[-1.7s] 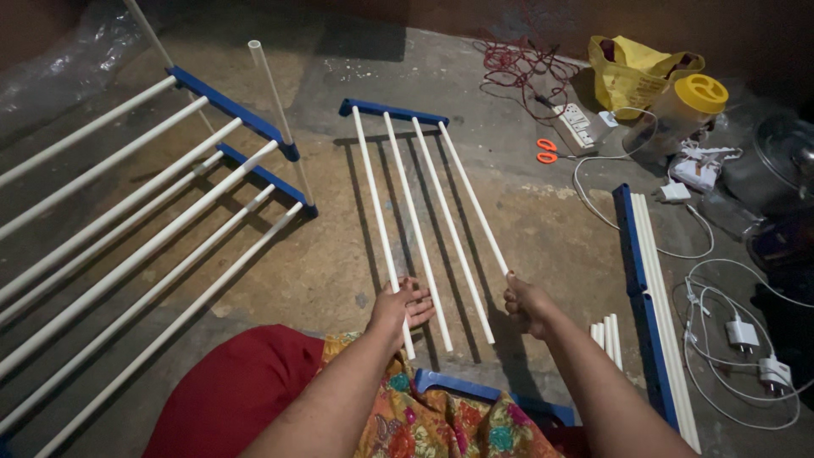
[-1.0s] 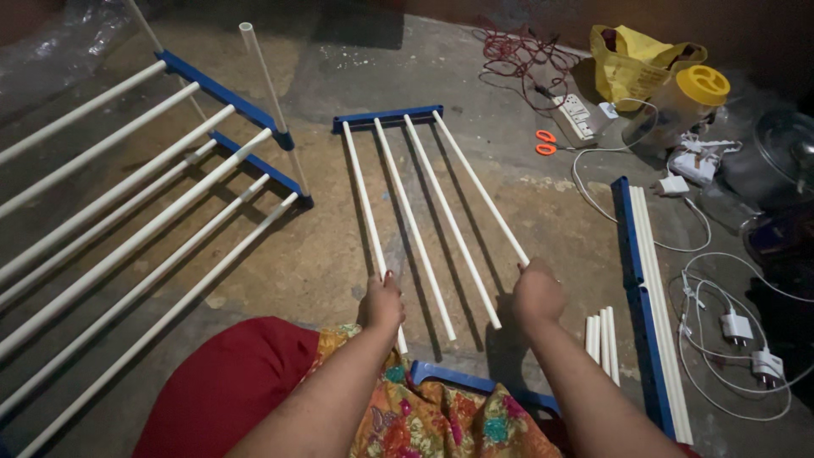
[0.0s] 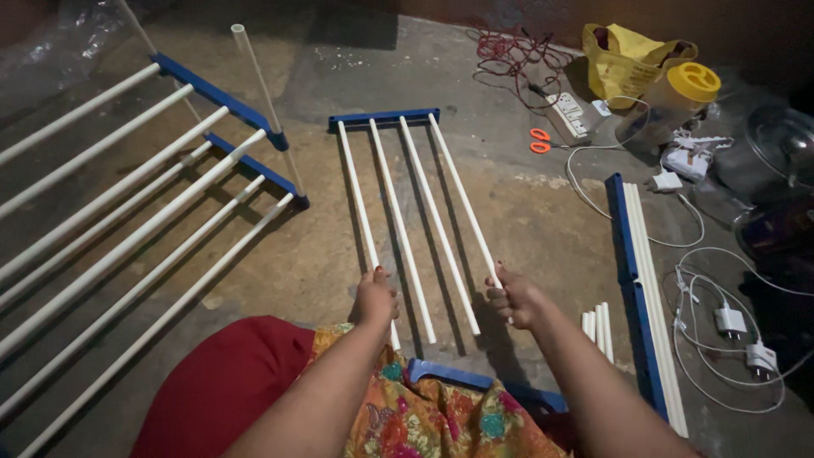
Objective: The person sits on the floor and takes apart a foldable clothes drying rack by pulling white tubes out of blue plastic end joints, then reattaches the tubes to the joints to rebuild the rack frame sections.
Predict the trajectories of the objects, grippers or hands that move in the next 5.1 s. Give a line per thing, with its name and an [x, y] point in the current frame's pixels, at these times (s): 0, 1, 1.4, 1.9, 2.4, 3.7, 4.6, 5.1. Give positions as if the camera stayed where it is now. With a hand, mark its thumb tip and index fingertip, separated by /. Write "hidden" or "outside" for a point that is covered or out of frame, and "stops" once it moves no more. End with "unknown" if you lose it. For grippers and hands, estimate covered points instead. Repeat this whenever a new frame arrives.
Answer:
long white tube: [466, 201] [477, 191] [471, 191] [483, 190] [478, 189] stops
left hand: [382, 263]/[390, 269] [376, 258]/[392, 261] [376, 252]/[393, 257] [401, 291]/[387, 285] [386, 279]/[384, 277] [384, 274]/[383, 272] stops
right hand: [490, 254]/[487, 279] [508, 256]/[511, 268] [499, 254]/[489, 268] [520, 267]/[527, 268] [506, 259]/[507, 266] [516, 257]/[518, 268] [516, 260]/[524, 266] [510, 256]/[500, 267]

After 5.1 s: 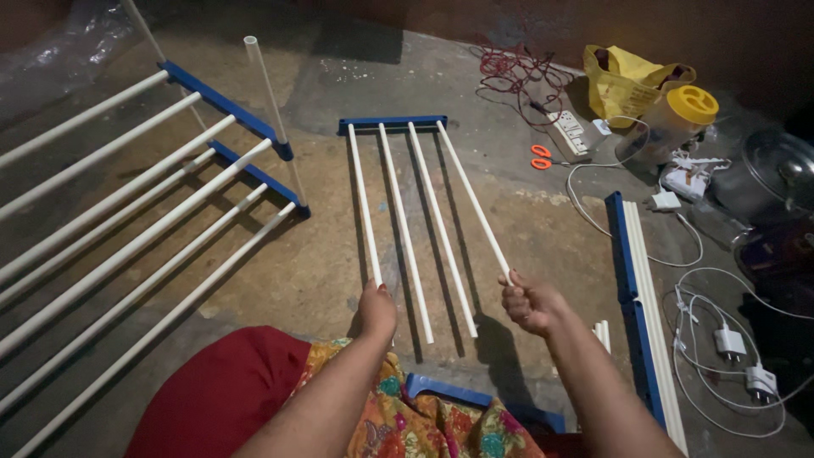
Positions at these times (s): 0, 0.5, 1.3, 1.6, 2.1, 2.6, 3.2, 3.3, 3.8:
long white tube: [476, 204] [485, 200] [505, 159] [648, 171] [725, 206] [721, 258] [659, 293] [657, 287] [653, 300]
long white tube: [370, 234] [369, 234] [359, 230] [351, 228] stops
left hand: [382, 281]/[384, 279] [383, 285]/[383, 280] [377, 286]/[382, 298] [365, 296]/[366, 295] [367, 294]/[366, 295] [364, 298]/[365, 290] [361, 298]/[363, 293] [361, 300]/[361, 299] [360, 300]/[363, 292]
right hand: [508, 272]/[498, 282] [522, 273]/[530, 279] [511, 263]/[500, 265] [610, 242]/[600, 248] [747, 317]/[738, 322] [688, 344]/[700, 349] [660, 370]/[672, 375] [658, 370]/[670, 374] [654, 379]/[665, 381]

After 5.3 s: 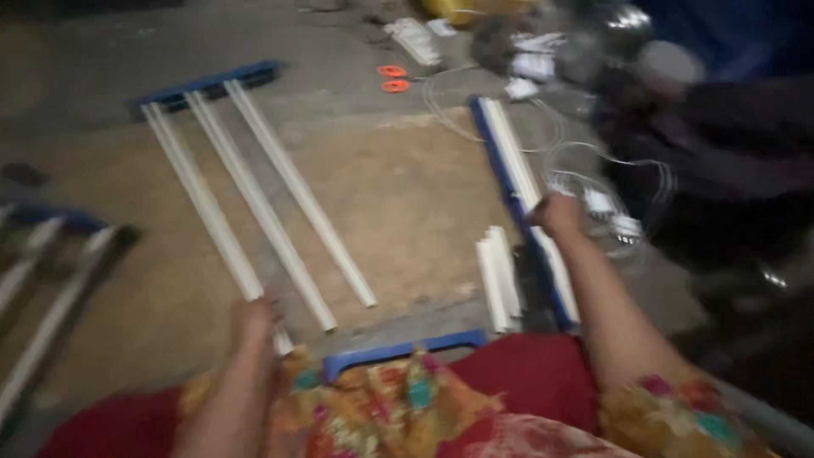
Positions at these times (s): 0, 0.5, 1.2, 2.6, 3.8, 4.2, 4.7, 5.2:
blue plastic end joint with attached white tubes: [207, 88] [193, 82] [190, 81] [202, 92] [195, 98] [187, 105] [167, 118] [191, 207]
long white tube: [214, 223] [226, 224] [237, 223] [285, 208] [282, 209] [276, 214] [313, 192] [373, 223]
left hand: [270, 283]/[280, 281] [273, 274]/[275, 273] [286, 271]/[293, 274] [314, 281]/[320, 273] [311, 285]/[321, 272] [310, 281]/[318, 270] [234, 254]/[238, 249] [194, 256]/[209, 270]
right hand: [521, 220]/[532, 213] [356, 293]/[358, 268] [377, 254]/[377, 246] [351, 250]/[357, 267] [357, 253]/[356, 265] [351, 264]/[352, 267] [390, 212]/[408, 217] [466, 208]/[461, 200]

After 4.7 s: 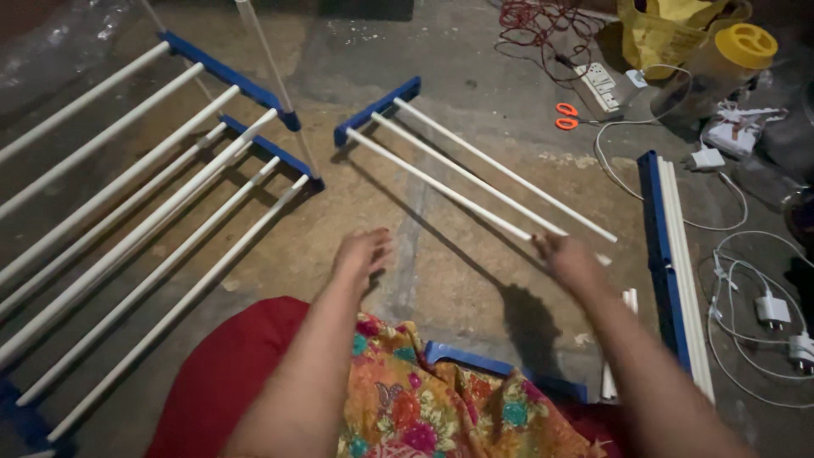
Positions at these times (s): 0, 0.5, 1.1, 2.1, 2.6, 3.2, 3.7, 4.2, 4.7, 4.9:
blue plastic end joint with attached white tubes: [378, 108] [367, 182] [365, 191] [335, 194] [334, 195] [344, 196] [347, 196] [349, 197] [354, 196] [345, 196]
long white tube: [464, 201] [504, 247] [526, 247] [517, 244] [507, 251] [524, 251] [521, 257] [524, 253] [520, 268] [517, 252]
left hand: [386, 231]/[388, 228] [356, 222]/[361, 237] [372, 239]/[363, 248] [321, 223]/[326, 237] [318, 229]/[324, 234] [327, 230]/[333, 242] [326, 228]/[334, 234] [330, 233]/[345, 234] [333, 234]/[348, 234] [328, 235]/[340, 235]
right hand: [531, 242]/[545, 252] [609, 265]/[605, 255] [619, 254]/[611, 247] [553, 251]/[567, 247] [550, 264]/[559, 259] [518, 257]/[529, 254] [519, 265]/[528, 265] [521, 263]/[535, 260] [513, 281]/[529, 278] [527, 262]/[540, 260]

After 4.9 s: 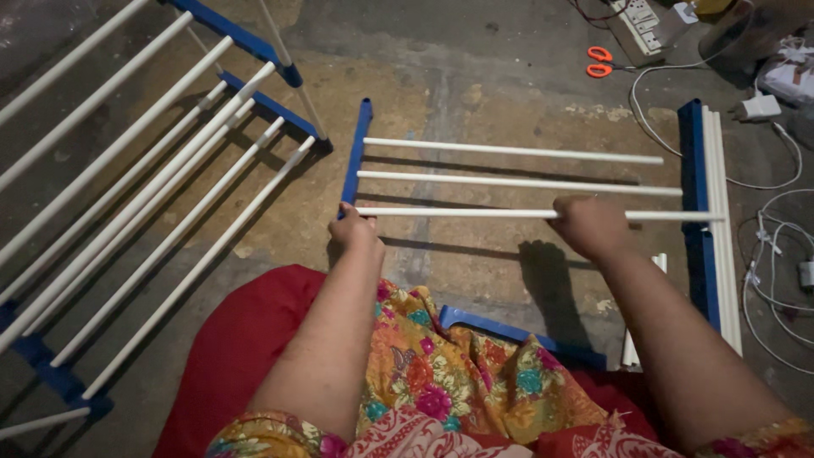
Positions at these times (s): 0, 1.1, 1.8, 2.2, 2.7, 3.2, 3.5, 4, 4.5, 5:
long white tube: [538, 214] [528, 216] [538, 222] [532, 211] [536, 211] [534, 220] [537, 224] [534, 212] [542, 210] [541, 231]
left hand: [338, 198]/[351, 197] [332, 194]/[346, 195] [334, 195]/[350, 196] [332, 197]/[343, 200] [331, 200]/[343, 205] [334, 200]/[344, 204] [334, 191]/[350, 192] [330, 190]/[350, 189] [320, 199]/[349, 195] [317, 198]/[340, 197]
right hand: [548, 224]/[562, 222] [545, 225]/[551, 214] [545, 219]/[549, 225] [546, 221]/[553, 211] [546, 217]/[549, 208] [545, 225]/[549, 221] [544, 225]/[550, 230] [546, 220]/[555, 208] [551, 211]/[554, 208] [552, 229]/[552, 228]

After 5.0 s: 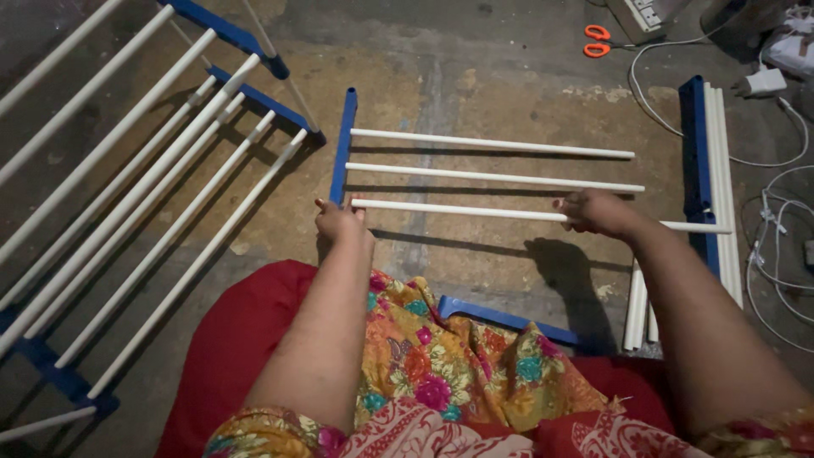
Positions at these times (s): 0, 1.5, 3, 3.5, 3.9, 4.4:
blue plastic end joint with attached white tubes: [343, 145] [344, 152] [335, 150] [338, 147] [345, 149] [369, 164]
long white tube: [539, 216] [800, 186] [736, 225] stops
left hand: [311, 191]/[335, 189] [370, 203]/[319, 174] [304, 192]/[316, 209] [304, 184]/[323, 205] [322, 175]/[337, 190] [366, 166]/[373, 184]
right hand: [550, 214]/[551, 213] [810, 236]/outside [721, 269]/[760, 267] [734, 263]/[752, 269] [745, 218]/[767, 215] [714, 190]/[713, 178]

